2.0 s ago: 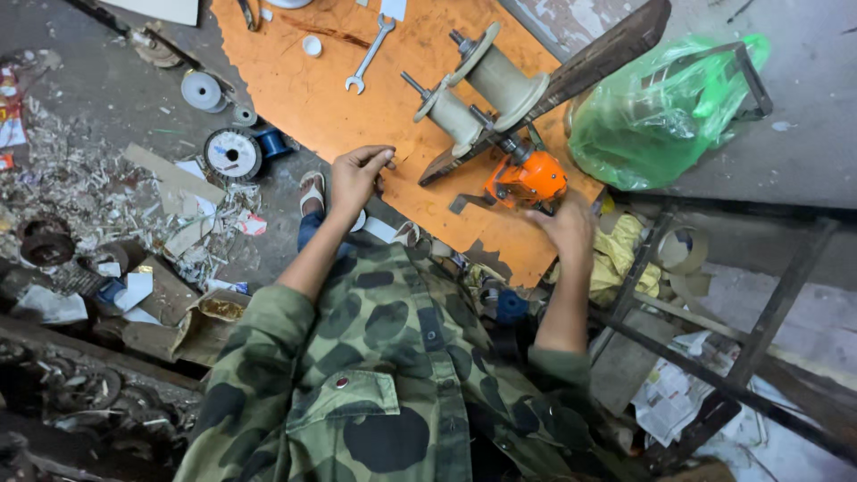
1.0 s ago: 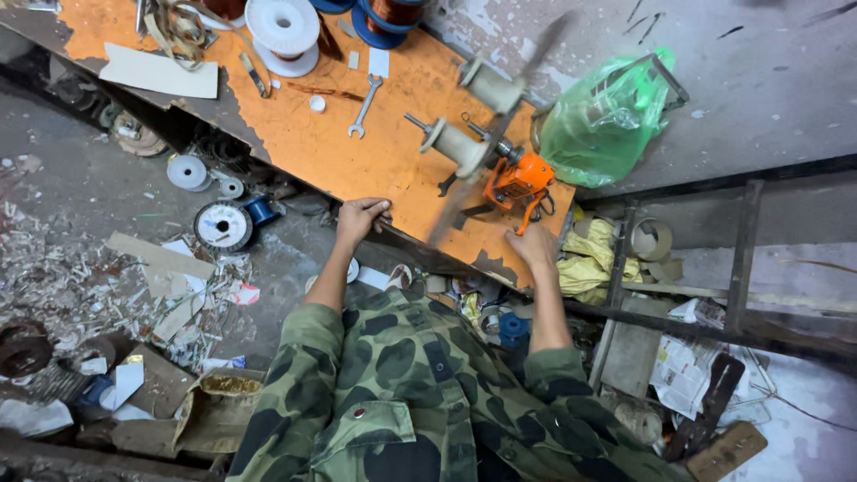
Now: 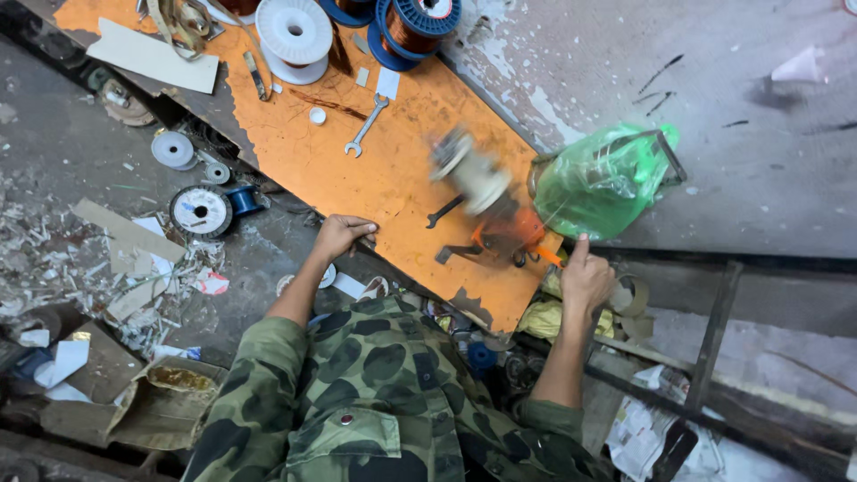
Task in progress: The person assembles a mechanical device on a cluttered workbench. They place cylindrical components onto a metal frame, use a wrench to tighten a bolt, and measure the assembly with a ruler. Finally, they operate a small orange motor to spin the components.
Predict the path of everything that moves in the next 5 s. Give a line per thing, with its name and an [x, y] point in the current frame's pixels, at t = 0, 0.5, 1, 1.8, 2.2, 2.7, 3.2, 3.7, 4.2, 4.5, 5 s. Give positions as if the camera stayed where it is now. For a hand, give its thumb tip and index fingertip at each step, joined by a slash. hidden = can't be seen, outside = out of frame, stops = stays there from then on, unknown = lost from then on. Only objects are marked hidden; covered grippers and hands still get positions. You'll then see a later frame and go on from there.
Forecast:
right hand: [583, 234]/[578, 265] [593, 184]/[587, 209] [531, 192]/[531, 216] [554, 260]/[543, 288] [606, 222]/[590, 244] [568, 179]/[560, 203] [510, 233]/[510, 245] [573, 254]/[556, 278] [602, 190]/[593, 211] [555, 190]/[554, 212] [521, 249]/[519, 267]

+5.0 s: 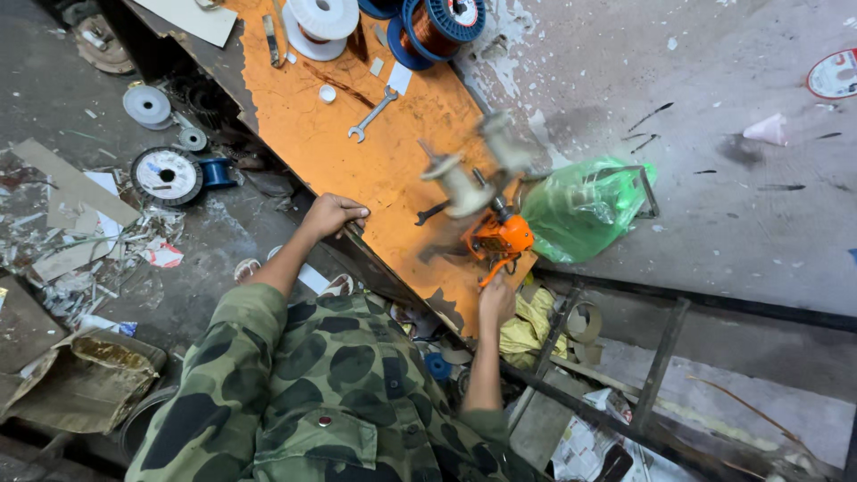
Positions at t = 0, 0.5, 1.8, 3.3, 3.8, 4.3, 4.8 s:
right hand: [504, 257]/[497, 274] [568, 258]/[553, 277] [510, 267]/[495, 294] [500, 256]/[484, 280] [574, 248]/[558, 267] [548, 195]/[535, 219] [500, 255]/[487, 273]

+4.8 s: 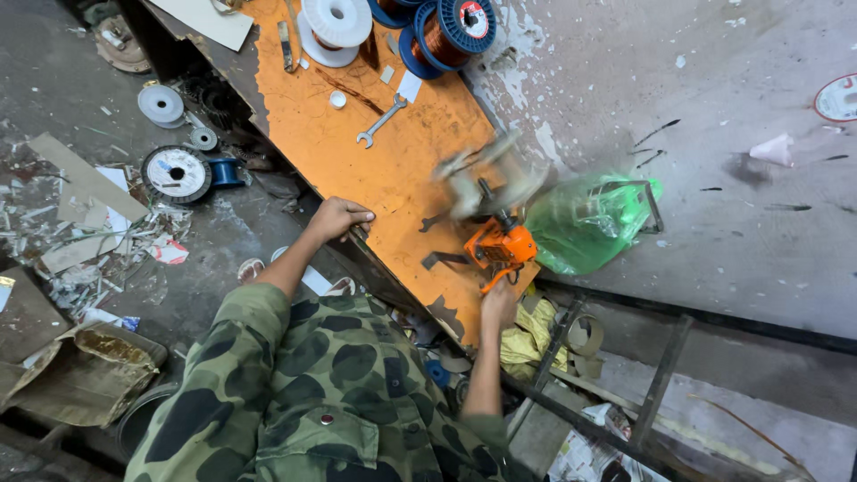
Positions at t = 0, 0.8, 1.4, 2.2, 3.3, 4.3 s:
right hand: [503, 265]/[489, 283] [588, 226]/[572, 242] [503, 243]/[505, 246] [584, 247]/[569, 266] [506, 281]/[508, 296] [533, 215]/[521, 234]

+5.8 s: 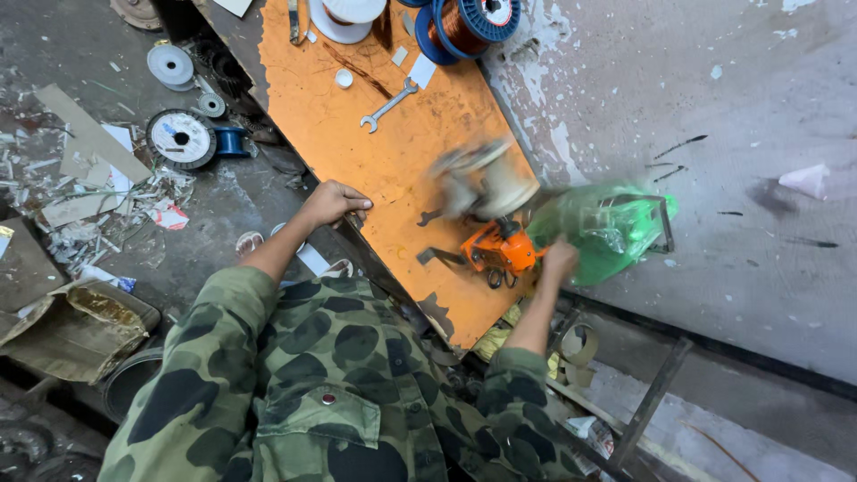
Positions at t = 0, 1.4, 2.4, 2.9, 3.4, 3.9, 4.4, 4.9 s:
right hand: [565, 219]/[556, 233] [594, 245]/[581, 258] [511, 280]/[501, 305] [592, 266]/[577, 280] [556, 224]/[540, 237] [502, 266]/[485, 279] [565, 283]/[548, 300] [577, 227]/[568, 245]

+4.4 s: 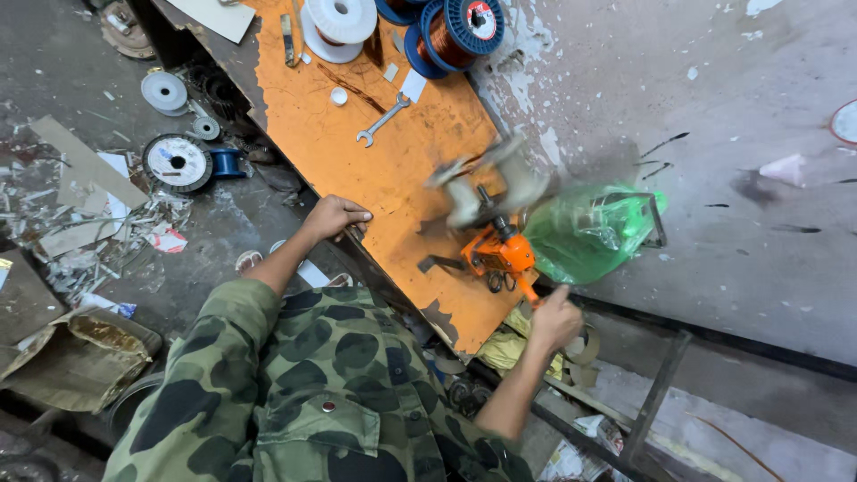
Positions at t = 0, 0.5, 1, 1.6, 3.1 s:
right hand: [563, 282]/[548, 300] [572, 228]/[563, 246] [487, 249]/[483, 259] [558, 286]/[542, 303] [530, 294]/[518, 315]

